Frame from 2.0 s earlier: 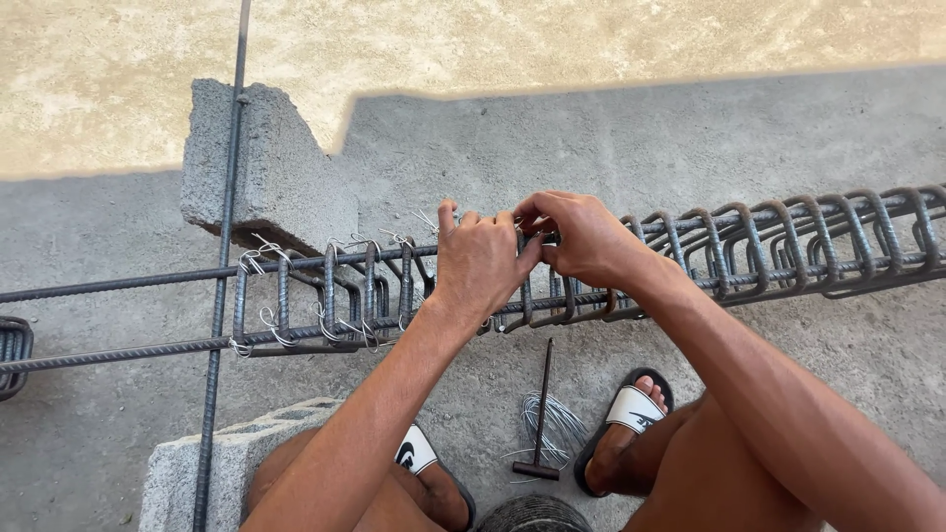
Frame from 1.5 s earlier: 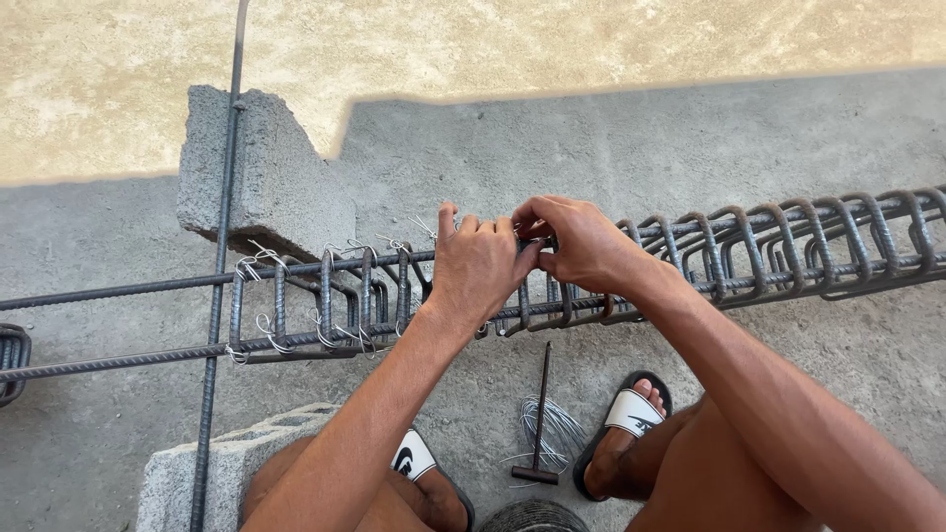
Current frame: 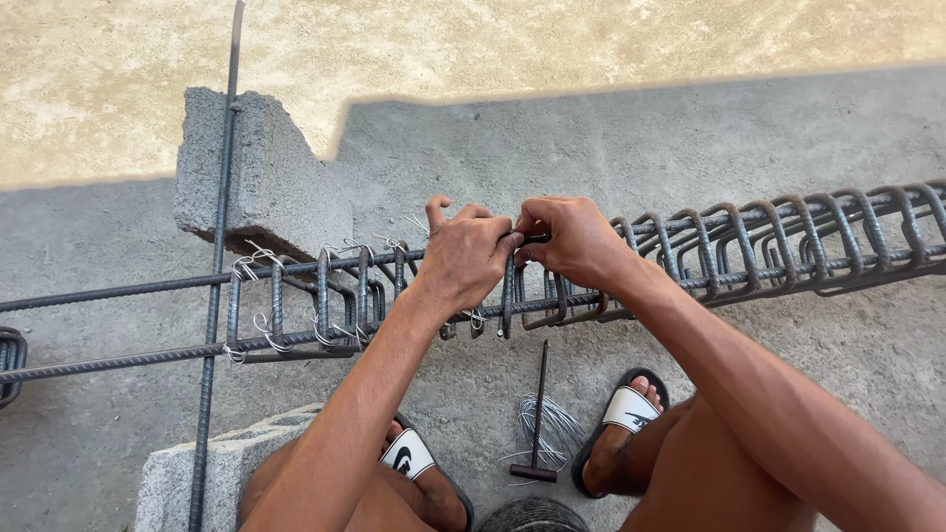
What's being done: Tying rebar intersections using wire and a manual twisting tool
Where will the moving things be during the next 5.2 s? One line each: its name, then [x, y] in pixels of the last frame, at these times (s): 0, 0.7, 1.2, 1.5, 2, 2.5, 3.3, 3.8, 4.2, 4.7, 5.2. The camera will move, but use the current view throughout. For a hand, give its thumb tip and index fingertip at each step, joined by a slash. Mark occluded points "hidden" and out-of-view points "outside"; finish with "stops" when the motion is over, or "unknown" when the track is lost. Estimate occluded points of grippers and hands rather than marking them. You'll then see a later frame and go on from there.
left hand: [516, 236]/[503, 246] [512, 233]/[503, 253] [518, 233]/[500, 257] [505, 232]/[503, 254] [507, 229]/[506, 251] [506, 224]/[506, 250] [511, 220]/[512, 234] stops
right hand: [523, 257]/[526, 241] [521, 252]/[527, 240] [519, 242]/[524, 238] [516, 242]/[525, 240] [513, 237]/[523, 244] [522, 240]/[531, 223] [510, 229]/[534, 253] [515, 238]/[542, 263] [520, 229]/[547, 277] [512, 213]/[542, 260] [509, 271]/[540, 297]

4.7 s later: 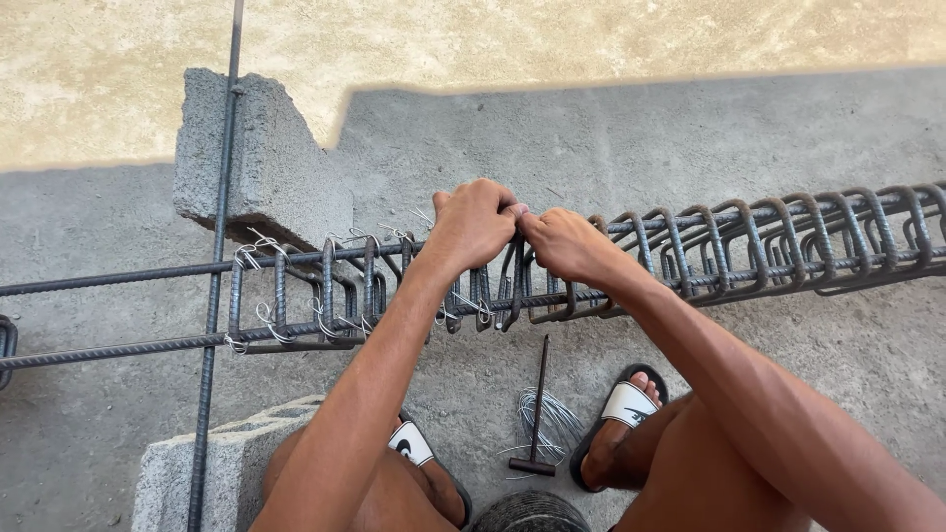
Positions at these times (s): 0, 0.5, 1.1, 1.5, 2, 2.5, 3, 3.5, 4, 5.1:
T-handled metal twisting hook: [538, 412] [538, 412] [538, 412] [538, 412] [538, 412] [538, 412] [542, 412] [544, 407] [560, 427] [801, 465]
right hand: [516, 207]/[544, 255] [512, 265]/[543, 292] [518, 284]/[538, 291] [518, 282]/[532, 290] [516, 278]/[530, 292] [533, 299]/[564, 331] [524, 457]/[546, 463] [531, 449]/[550, 451] [568, 463]/[562, 470] outside/[817, 466]

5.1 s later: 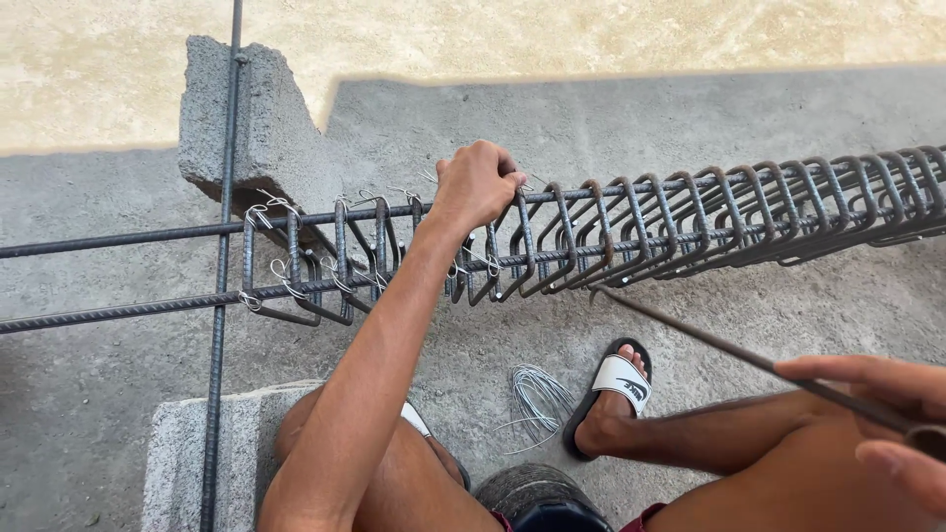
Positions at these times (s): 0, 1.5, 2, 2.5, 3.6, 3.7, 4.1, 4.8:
T-handled metal twisting hook: [776, 369] [669, 130] hidden hidden [554, 60] [554, 60] [571, 73] [631, 121]
left hand: [525, 179]/[517, 188] [517, 174]/[512, 188] [516, 180]/[515, 189] [530, 243]/[516, 187] [532, 246]/[517, 179] [532, 247]/[518, 179] [533, 252]/[519, 180] [543, 246]/[520, 178]
right hand: [859, 467]/[787, 372] outside/[681, 68] unknown

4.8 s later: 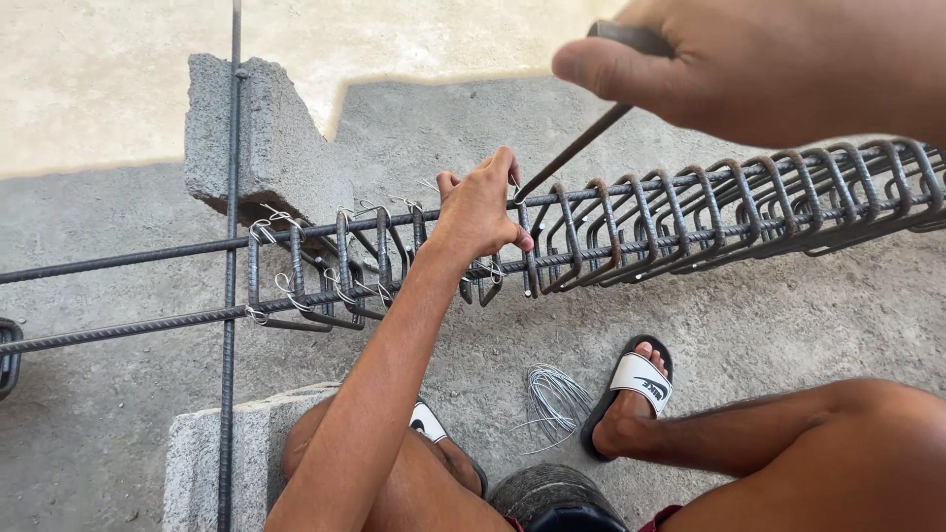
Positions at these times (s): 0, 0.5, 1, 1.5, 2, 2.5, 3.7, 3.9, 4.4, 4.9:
T-handled metal twisting hook: [600, 126] [577, 272] [543, 306] [623, 200] [589, 132] [600, 269] [504, 320] [498, 317] [550, 302] [672, 153]
left hand: [540, 247]/[515, 180] [532, 250]/[509, 179] [532, 248]/[511, 184] [514, 189]/[508, 192] [511, 180]/[508, 187] [507, 179]/[504, 189] [499, 183]/[493, 186] [499, 183]/[494, 189] stops
right hand: [577, 66]/[670, 124] [574, 347]/[622, 290] [537, 424]/[575, 325] [679, 205]/[757, 250] [669, 96]/[638, 118] [690, 375]/[644, 281] [460, 419]/[518, 345] [452, 413]/[508, 342] [549, 379]/[570, 328] [730, 101]/[716, 132]

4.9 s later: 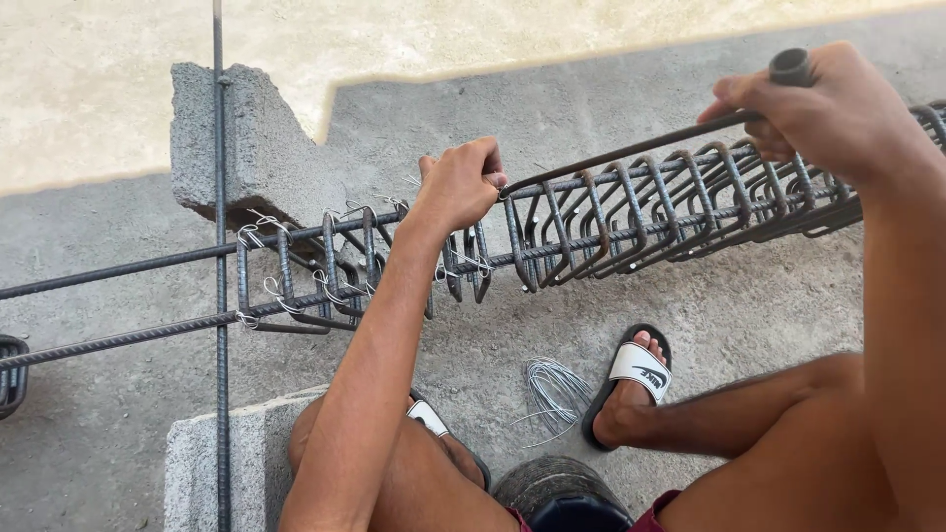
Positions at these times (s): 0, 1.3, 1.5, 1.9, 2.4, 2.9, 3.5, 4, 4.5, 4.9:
T-handled metal twisting hook: [665, 139] [641, 286] [552, 342] [560, 391] [549, 318] [515, 265] [521, 236] [517, 238] [541, 282] [526, 267]
left hand: [499, 177]/[497, 182] [497, 258]/[492, 174] [497, 246]/[502, 187] [502, 249]/[495, 189] [498, 246]/[498, 188] [501, 242]/[498, 194] [463, 185]/[434, 156] [498, 279]/[484, 259] [515, 281]/[508, 235] [507, 283]/[506, 245]
right hand: [721, 83]/[708, 116] [712, 323]/[715, 287] [571, 432]/[574, 376] [583, 466]/[587, 437] [559, 388]/[568, 358] [522, 316]/[521, 295] [535, 291]/[528, 271] [533, 290]/[527, 270] [551, 332]/[548, 312] [535, 323]/[530, 302]

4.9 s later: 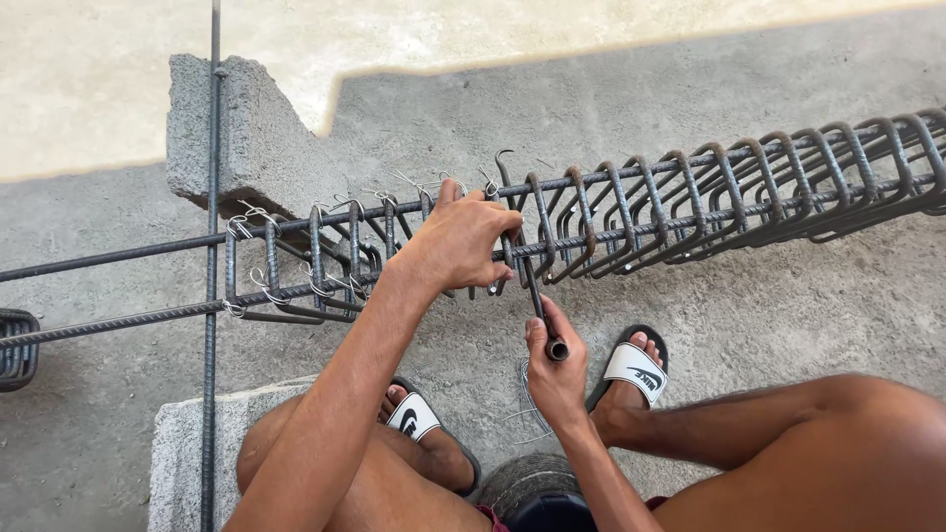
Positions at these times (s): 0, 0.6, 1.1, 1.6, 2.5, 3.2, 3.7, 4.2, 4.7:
T-handled metal twisting hook: [528, 263] [543, 291] [540, 276] [538, 288] [534, 363] [515, 364] [501, 376] stops
left hand: [508, 279]/[507, 240] [403, 186]/[384, 178] [413, 174]/[404, 164] [458, 171]/[448, 160] [492, 188]/[449, 157] [512, 284]/[479, 184] [538, 277]/[478, 172] [526, 271]/[477, 179] [524, 279]/[474, 178]
right hand: [534, 321]/[531, 299] [550, 355]/[558, 323] [546, 338]/[552, 305] [551, 353]/[558, 323] [552, 414]/[550, 399] [531, 426]/[535, 385] [527, 398]/[527, 384] [530, 376]/[524, 365] [549, 377]/[548, 373]

